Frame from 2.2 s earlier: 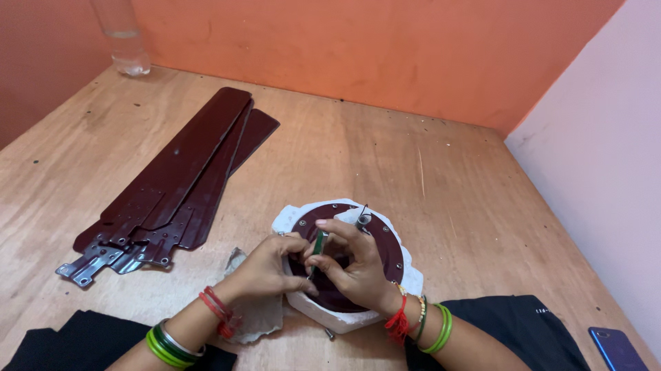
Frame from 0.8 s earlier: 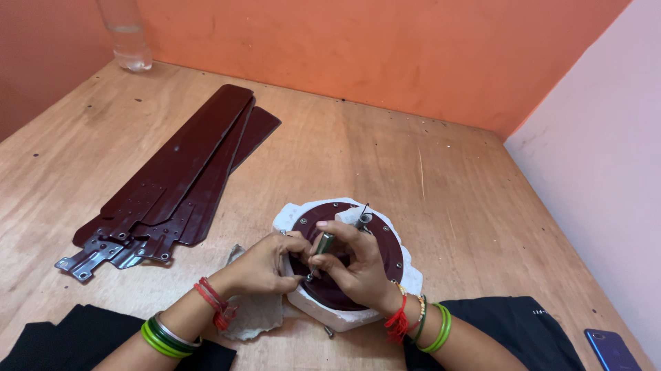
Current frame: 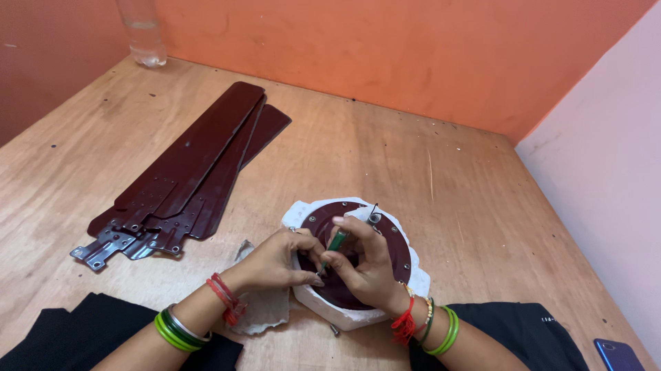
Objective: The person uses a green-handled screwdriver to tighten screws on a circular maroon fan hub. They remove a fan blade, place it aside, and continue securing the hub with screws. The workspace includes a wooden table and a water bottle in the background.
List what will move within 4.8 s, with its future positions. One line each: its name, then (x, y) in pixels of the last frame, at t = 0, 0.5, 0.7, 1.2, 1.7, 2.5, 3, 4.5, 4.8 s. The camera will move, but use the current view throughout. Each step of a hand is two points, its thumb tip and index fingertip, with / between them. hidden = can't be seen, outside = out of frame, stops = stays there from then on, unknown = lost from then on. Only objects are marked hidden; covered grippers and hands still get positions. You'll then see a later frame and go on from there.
green-handled screwdriver: (334, 246) (332, 246) (335, 245) (333, 247) (348, 263) (326, 246) (329, 241) stops
right hand: (324, 256)/(333, 222) (329, 253)/(328, 221) (323, 257)/(331, 225) (327, 255)/(337, 231) (319, 266)/(317, 257) (323, 255)/(323, 251) (325, 251)/(323, 234) (325, 253)/(324, 235) (323, 255)/(327, 244)

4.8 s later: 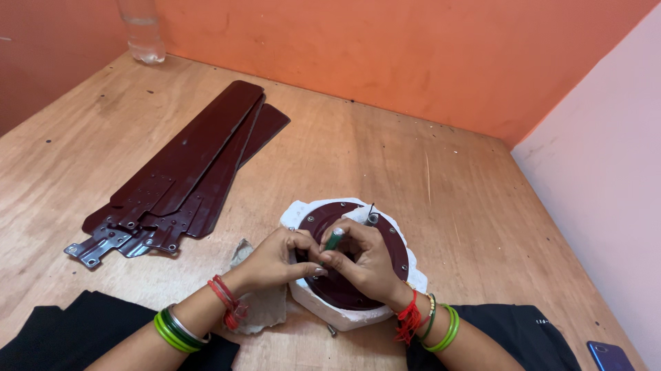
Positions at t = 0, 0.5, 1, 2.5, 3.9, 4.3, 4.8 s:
right hand: (323, 256)/(327, 245) (322, 258)/(326, 243) (325, 256)/(323, 246) (333, 250)/(333, 219) (335, 244)/(330, 221) (336, 244)/(331, 217) (337, 243)/(333, 212)

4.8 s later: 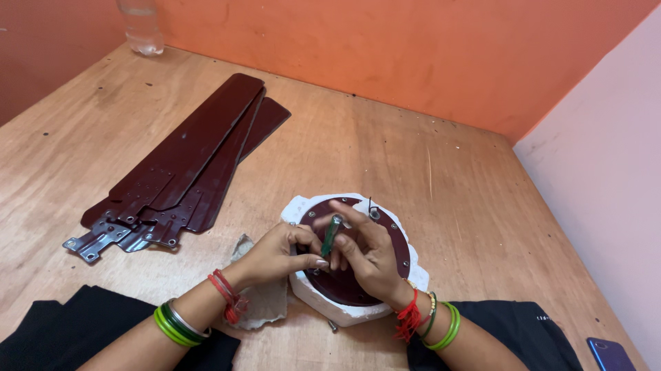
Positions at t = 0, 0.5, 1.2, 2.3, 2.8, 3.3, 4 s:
right hand: (338, 239)/(334, 208) (331, 247)/(331, 214) (328, 250)/(337, 229) (331, 243)/(329, 214) stops

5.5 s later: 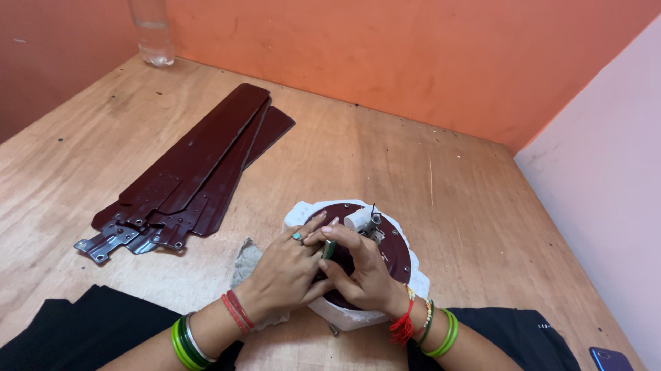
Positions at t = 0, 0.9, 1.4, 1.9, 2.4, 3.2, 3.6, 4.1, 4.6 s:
green-handled screwdriver: (327, 253) (333, 244) (336, 245) (334, 245) (332, 247) (337, 243) (334, 241) stops
left hand: (334, 279)/(332, 233) (323, 268)/(324, 266) (323, 278)/(325, 266) (328, 276)/(321, 271) (322, 271)/(320, 268) stops
right hand: (324, 263)/(324, 231) (330, 256)/(332, 222) (331, 252)/(339, 223) (335, 252)/(338, 221) (332, 258)/(337, 225) (330, 252)/(337, 220) (333, 250)/(334, 215) stops

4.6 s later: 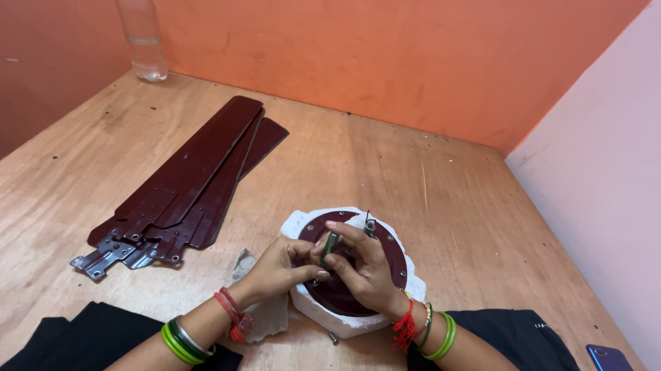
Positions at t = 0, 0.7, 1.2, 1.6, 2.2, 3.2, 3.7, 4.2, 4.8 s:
left hand: (323, 275)/(321, 273) (326, 277)/(323, 274) (323, 273)/(330, 277) (324, 277)/(324, 273) (320, 271)/(334, 275) (326, 279)/(323, 275) (328, 275)/(325, 275) (330, 276)/(318, 268) (327, 272)/(322, 264)
right hand: (329, 258)/(328, 224) (325, 260)/(331, 220) (332, 261)/(324, 248) (327, 263)/(328, 248) (331, 258)/(328, 245) (332, 259)/(325, 248) (332, 259)/(326, 249) (333, 258)/(332, 222) (331, 259)/(334, 225)

